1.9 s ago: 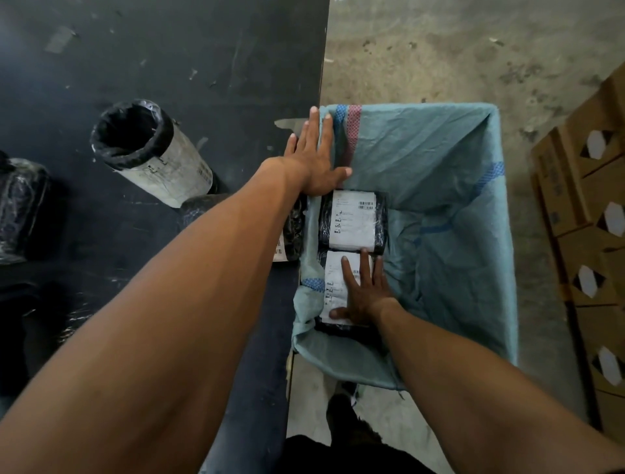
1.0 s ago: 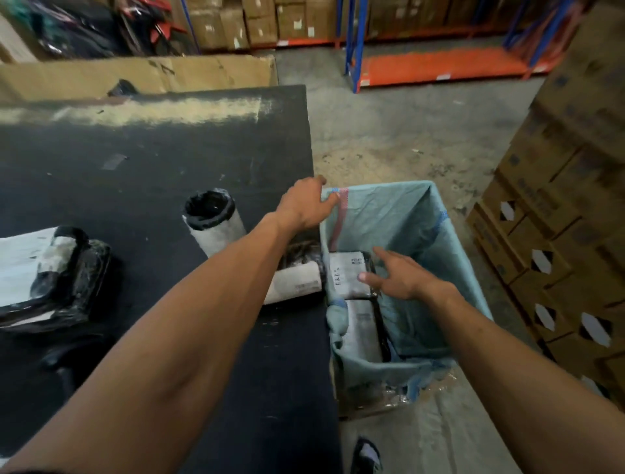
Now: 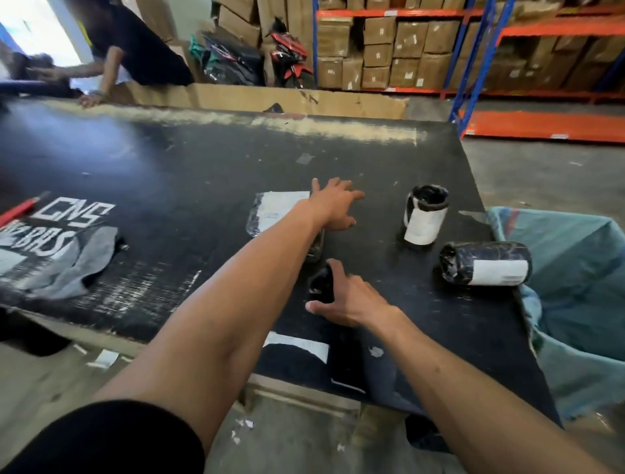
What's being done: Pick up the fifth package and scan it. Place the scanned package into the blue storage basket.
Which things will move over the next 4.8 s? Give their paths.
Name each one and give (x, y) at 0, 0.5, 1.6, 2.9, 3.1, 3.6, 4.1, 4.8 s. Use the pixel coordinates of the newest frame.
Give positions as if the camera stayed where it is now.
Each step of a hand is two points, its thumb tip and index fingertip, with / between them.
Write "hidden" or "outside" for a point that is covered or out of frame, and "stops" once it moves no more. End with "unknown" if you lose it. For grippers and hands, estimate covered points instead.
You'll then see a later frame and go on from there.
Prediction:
black handheld barcode scanner: (330, 298) (338, 297) (350, 228) (356, 236) (358, 240) (373, 275) (365, 317) (366, 310)
flat black-wrapped package with handwritten label: (279, 213) (292, 215) (292, 208) (300, 208) (301, 209) (289, 205) (285, 217) (390, 193)
left hand: (353, 220)/(360, 191) (301, 213)/(262, 198) (316, 233)/(290, 191) (330, 237)/(298, 191) (329, 238)/(300, 192) (313, 233)/(280, 189) (308, 246)/(275, 201) (409, 228)/(386, 169)
right hand: (307, 304)/(329, 259) (325, 298)/(333, 258) (325, 192)/(340, 184) (329, 197)/(348, 189) (334, 200)/(351, 193) (344, 248)/(362, 232) (336, 296)/(354, 286) (447, 201)/(462, 178)

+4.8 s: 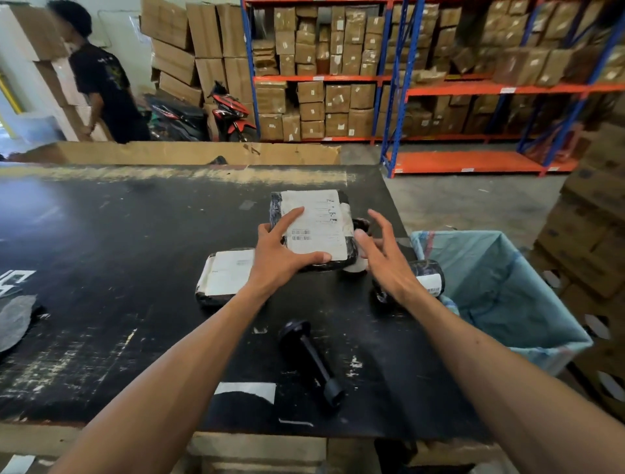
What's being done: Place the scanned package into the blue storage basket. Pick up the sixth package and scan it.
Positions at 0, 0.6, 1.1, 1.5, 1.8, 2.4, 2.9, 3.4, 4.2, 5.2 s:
black handheld barcode scanner: (311, 360) (311, 360) (311, 360) (311, 360) (311, 360) (311, 360) (311, 360) (311, 360) (311, 360) (303, 275)
flat black-wrapped package with handwritten label: (312, 229) (488, 237) (460, 301) (437, 294) (425, 297) (426, 296) (435, 293) stops
flat black-wrapped package with white label: (229, 277) (229, 277) (229, 277) (229, 277) (229, 277) (229, 277) (229, 277) (229, 277) (239, 273) (248, 271)
left hand: (330, 257)/(305, 209) (472, 206)/(445, 196) (443, 254)/(422, 230) (436, 255)/(417, 232) (433, 254)/(415, 232) (433, 255)/(416, 232) (440, 256)/(421, 232) (418, 229)/(405, 220) (251, 279)/(214, 253) (261, 277)/(230, 247)
right hand: (358, 230)/(368, 210) (500, 229)/(510, 214) (466, 291)/(468, 278) (440, 284)/(444, 276) (427, 288)/(431, 280) (422, 295)/(420, 284) (444, 289)/(444, 277) (440, 242)/(448, 233) (262, 317)/(283, 291) (273, 245)/(286, 247)

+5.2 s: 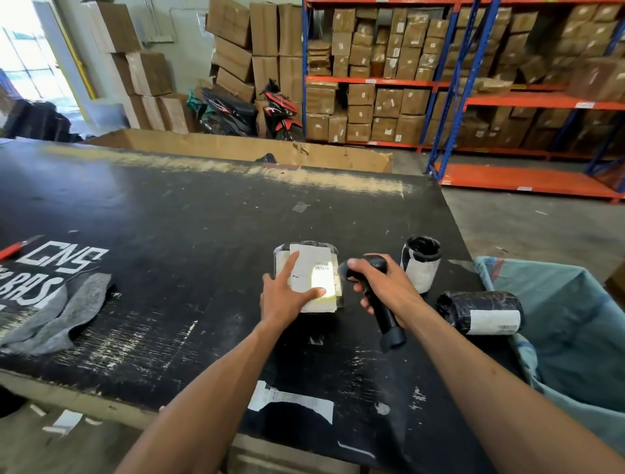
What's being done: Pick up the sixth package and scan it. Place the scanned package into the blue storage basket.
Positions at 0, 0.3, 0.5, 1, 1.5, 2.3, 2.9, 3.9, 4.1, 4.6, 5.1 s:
black handheld barcode scanner: (377, 295) (378, 290) (382, 289) (386, 288) (392, 293) (504, 394) (496, 392) stops
flat black-wrapped package with white label: (308, 278) (319, 274) (321, 273) (323, 272) (327, 273) (420, 271) (502, 271) (544, 358) (528, 369) (516, 382) (515, 383)
left hand: (326, 289)/(296, 253) (337, 285)/(306, 245) (339, 284)/(310, 245) (340, 284)/(310, 244) (345, 284)/(316, 244) (437, 289)/(403, 238) (518, 291)/(490, 231) (514, 296)/(493, 263) (508, 295)/(489, 261) (503, 291)/(485, 258) (498, 291)/(481, 256)
right hand: (348, 259)/(358, 262) (352, 248)/(364, 247) (356, 247)/(369, 244) (359, 247)/(373, 243) (365, 251)/(381, 247) (481, 352)/(513, 361) (583, 305)/(586, 302) (548, 360)/(550, 333) (529, 367)/(523, 342) (514, 399)/(526, 358) (514, 411)/(523, 357)

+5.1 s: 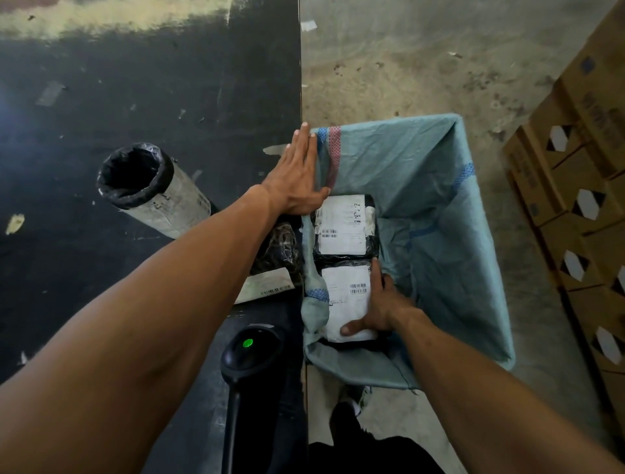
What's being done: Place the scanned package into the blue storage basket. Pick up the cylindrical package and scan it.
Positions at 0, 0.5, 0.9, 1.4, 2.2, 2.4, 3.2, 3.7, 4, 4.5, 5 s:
black handheld barcode scanner: (248, 386) (248, 386) (248, 386) (248, 386) (262, 391) (261, 405) outside outside (126, 468) (167, 375) (175, 381)
black cylindrical package with narrow label: (270, 267) (270, 267) (270, 267) (270, 267) (259, 267) (226, 269) (145, 281) (137, 297) (97, 255) outside (18, 269)
left hand: (329, 190)/(308, 132) (326, 187)/(308, 132) (335, 190)/(311, 132) (297, 229)/(298, 172) (227, 324)/(278, 267) (203, 322)/(231, 257) (127, 323)/(138, 248) (126, 334)/(131, 263) (106, 288)/(43, 198) (18, 289)/outside (55, 288)/outside
right hand: (342, 334)/(377, 256) (340, 332)/(348, 260) (340, 296)/(355, 253) (306, 291)/(324, 270) (237, 394)/(256, 347) (234, 386)/(259, 346) (31, 422)/(87, 352) (32, 441)/(87, 372) (73, 387)/(158, 341) (136, 329)/(198, 301) (131, 323)/(211, 279)

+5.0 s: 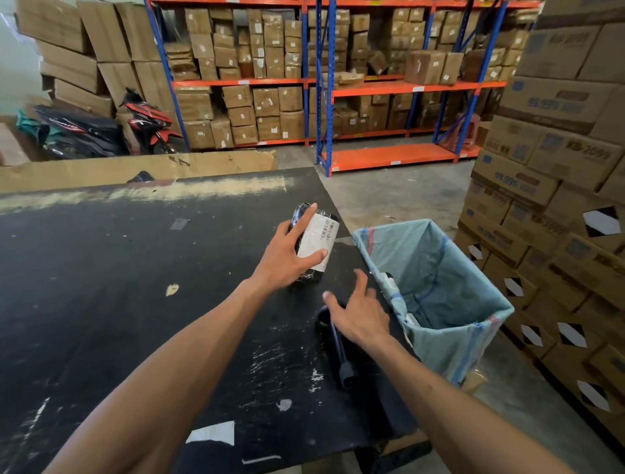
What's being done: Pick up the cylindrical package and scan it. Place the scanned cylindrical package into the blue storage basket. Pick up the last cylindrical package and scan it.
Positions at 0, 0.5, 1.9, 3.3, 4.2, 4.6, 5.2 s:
black handheld barcode scanner: (337, 344) (337, 344) (337, 344) (337, 344) (322, 247) (325, 246) (329, 250)
black cylindrical package with narrow label: (314, 240) (399, 237) (405, 295) stops
black cylindrical package with wide label: (298, 248) (298, 248) (298, 248) (287, 260) (271, 249) (274, 251) (279, 250)
left hand: (324, 250)/(312, 203) (394, 210)/(388, 203) (367, 242)/(352, 231) (308, 258)/(293, 249) (283, 255)/(279, 230) (285, 256)/(280, 232) (291, 255)/(286, 230)
right hand: (327, 289)/(358, 270) (397, 234)/(416, 225) (397, 297)/(412, 292) (308, 299)/(336, 293) (299, 218)/(311, 218) (299, 217)/(311, 215) (302, 222)/(317, 219)

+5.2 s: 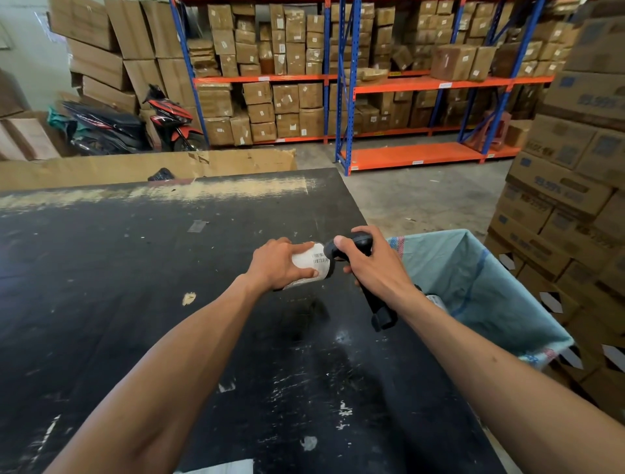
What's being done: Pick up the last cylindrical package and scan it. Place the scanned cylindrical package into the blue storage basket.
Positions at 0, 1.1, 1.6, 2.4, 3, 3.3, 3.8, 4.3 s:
black handheld barcode scanner: (364, 271) (349, 333) stops
black cylindrical package with wide label: (305, 264) (361, 240) (465, 258) (456, 345) (465, 348) stops
left hand: (317, 269)/(312, 241) (374, 241)/(346, 215) (427, 243)/(425, 234) (408, 271)/(391, 252) (410, 273)/(391, 253) (419, 274)/(396, 260) (338, 270)/(316, 264) (321, 341)/(295, 324)
right hand: (335, 237)/(350, 232) (387, 239)/(387, 244) (452, 249)/(463, 252) (443, 348)/(462, 336) (448, 337)/(465, 327) (455, 299)/(466, 289) (411, 283)/(425, 262) (339, 328)/(370, 301)

